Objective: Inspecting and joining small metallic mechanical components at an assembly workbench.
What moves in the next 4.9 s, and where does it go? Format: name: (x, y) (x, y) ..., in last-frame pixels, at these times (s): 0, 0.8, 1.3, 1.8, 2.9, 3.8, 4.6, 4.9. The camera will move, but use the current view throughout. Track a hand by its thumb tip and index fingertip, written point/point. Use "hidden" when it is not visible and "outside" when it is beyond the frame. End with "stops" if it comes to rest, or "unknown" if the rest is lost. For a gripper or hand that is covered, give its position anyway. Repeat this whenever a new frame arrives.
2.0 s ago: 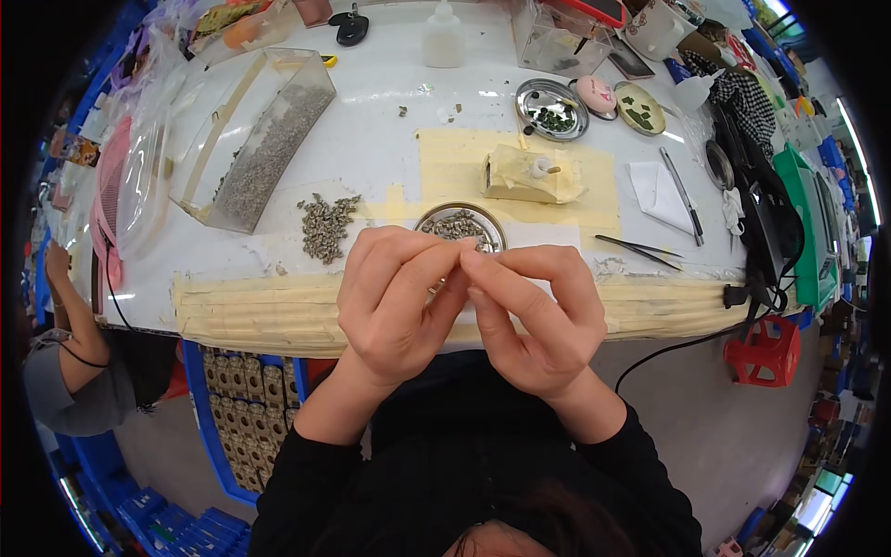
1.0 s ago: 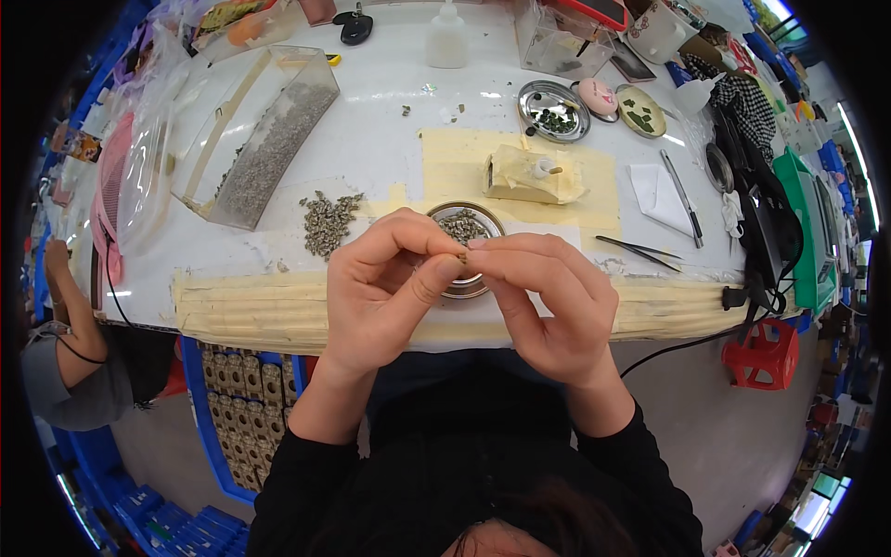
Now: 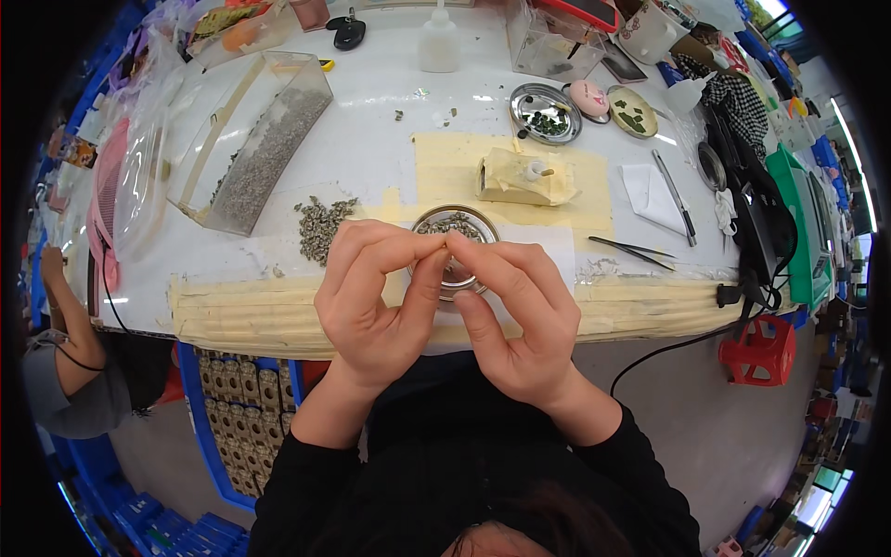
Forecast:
small metal component with green inset: (447, 245) (467, 249) (466, 246) (482, 259) (475, 286) (443, 250) (475, 260) (481, 255)
left hand: (439, 251)/(432, 239) (454, 254)/(453, 243) (455, 251)/(453, 237) (464, 266)/(467, 251) (467, 291)/(472, 278) (425, 259)/(434, 245) (461, 262)/(458, 253) (465, 261)/(463, 251)
right hand: (459, 288)/(455, 236) (518, 263)/(470, 233) (481, 270)/(473, 233) (495, 265)/(470, 252) (477, 293)/(473, 269) (460, 288)/(450, 253) (484, 273)/(476, 252) (484, 269)/(489, 246)

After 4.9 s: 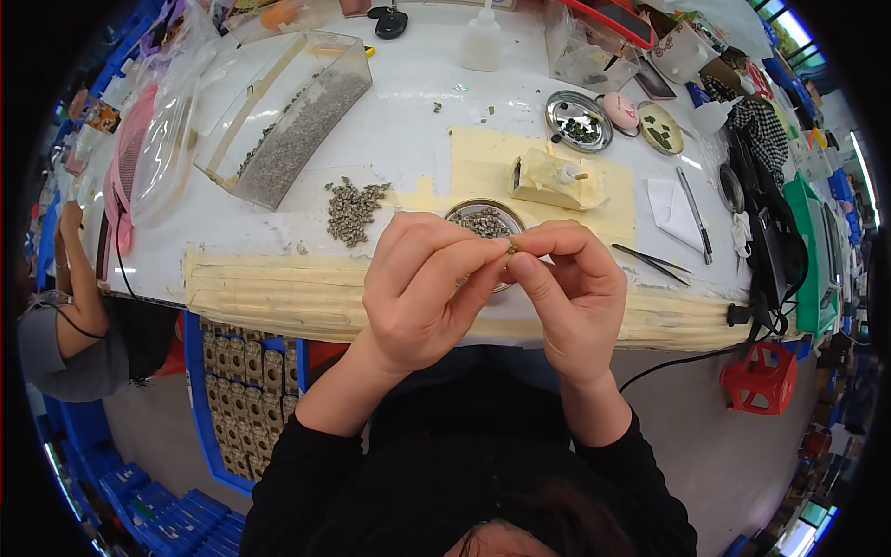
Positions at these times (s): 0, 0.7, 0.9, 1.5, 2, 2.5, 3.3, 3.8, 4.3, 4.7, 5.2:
right hand: (514, 263)/(521, 240) (511, 267)/(497, 233) (521, 268)/(505, 233) (523, 267)/(521, 245) (504, 279)/(502, 229) (519, 289)/(497, 233) (502, 290)/(506, 246) (548, 268)/(492, 241) (514, 271)/(515, 245) (507, 267)/(511, 240) (521, 266)/(494, 238)

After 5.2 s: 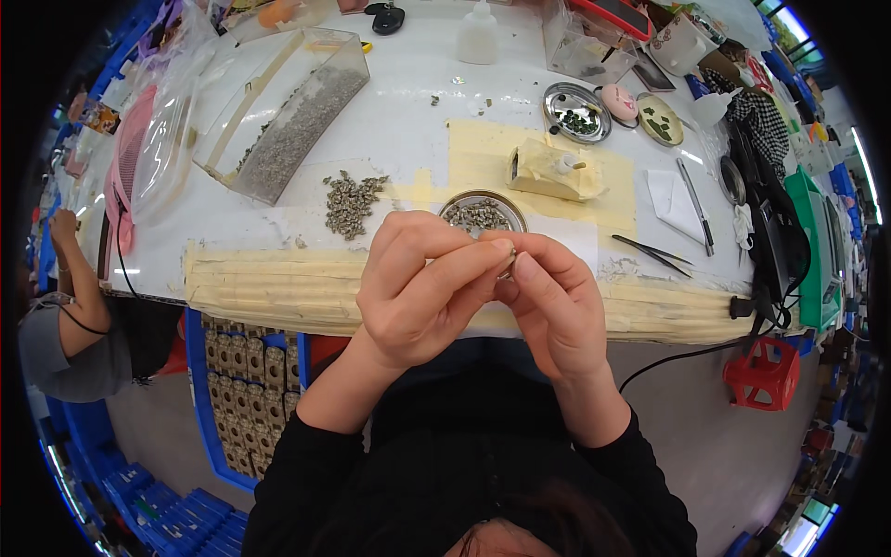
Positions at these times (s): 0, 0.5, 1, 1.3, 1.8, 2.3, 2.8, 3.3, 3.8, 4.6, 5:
small metal component with green inset: (512, 253) (498, 237) (483, 238) (503, 258) (472, 229) (491, 230) (485, 226) (479, 232) (491, 256) (484, 244) (473, 232)
left hand: (494, 259)/(499, 243) (488, 239)/(489, 226) (484, 244)/(486, 232) (492, 262)/(492, 256) (463, 237)/(462, 222) (478, 238)/(474, 224) (477, 233)/(473, 219) (476, 234)/(477, 223) (494, 262)/(495, 251) (469, 252)/(476, 240) (457, 239)/(464, 226)
right hand: (521, 256)/(493, 229) (497, 271)/(503, 233) (495, 259)/(488, 227) (509, 264)/(511, 244) (488, 267)/(479, 234) (517, 266)/(496, 225) (502, 274)/(495, 219) (485, 276)/(482, 231) (503, 269)/(494, 242) (487, 266)/(491, 249) (478, 274)/(474, 238)

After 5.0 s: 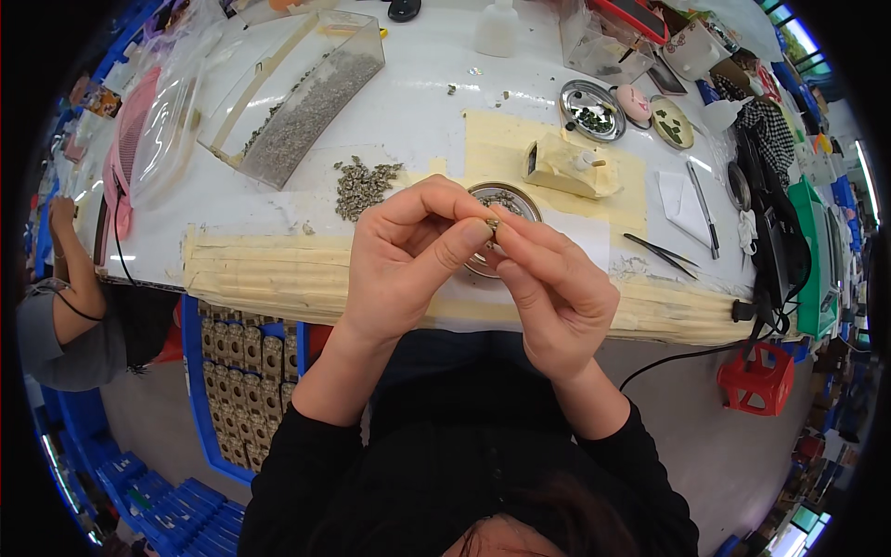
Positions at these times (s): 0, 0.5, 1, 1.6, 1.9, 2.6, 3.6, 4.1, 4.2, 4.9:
small metal component with green inset: (491, 224) (503, 226) (517, 240) (519, 236) (521, 235) (506, 231) (487, 216) (498, 217) (501, 217) (513, 235)
left hand: (476, 231)/(483, 218) (491, 234)/(492, 220) (501, 245)/(506, 228) (501, 240)/(508, 227) (501, 240)/(508, 226) (496, 238)/(497, 226) (467, 220)/(477, 207) (486, 233)/(486, 209) (490, 234)/(488, 210) (503, 240)/(501, 226)
right hand: (494, 267)/(493, 230) (541, 255)/(511, 216) (528, 243)/(509, 226) (521, 247)/(527, 225) (519, 251)/(529, 224) (509, 250)/(518, 227) (490, 265)/(489, 223) (520, 264)/(508, 216) (523, 264)/(508, 216) (560, 243)/(510, 222)

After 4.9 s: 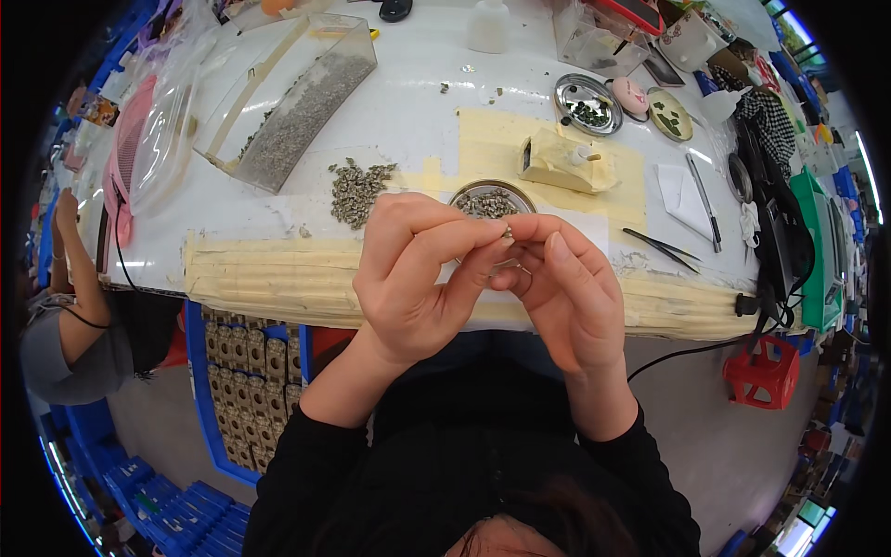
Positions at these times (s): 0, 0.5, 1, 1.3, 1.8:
right hand: (555, 240)/(505, 220) (520, 280)/(510, 241) (517, 262)/(515, 229) (547, 257)/(505, 226) (545, 239)/(487, 222)

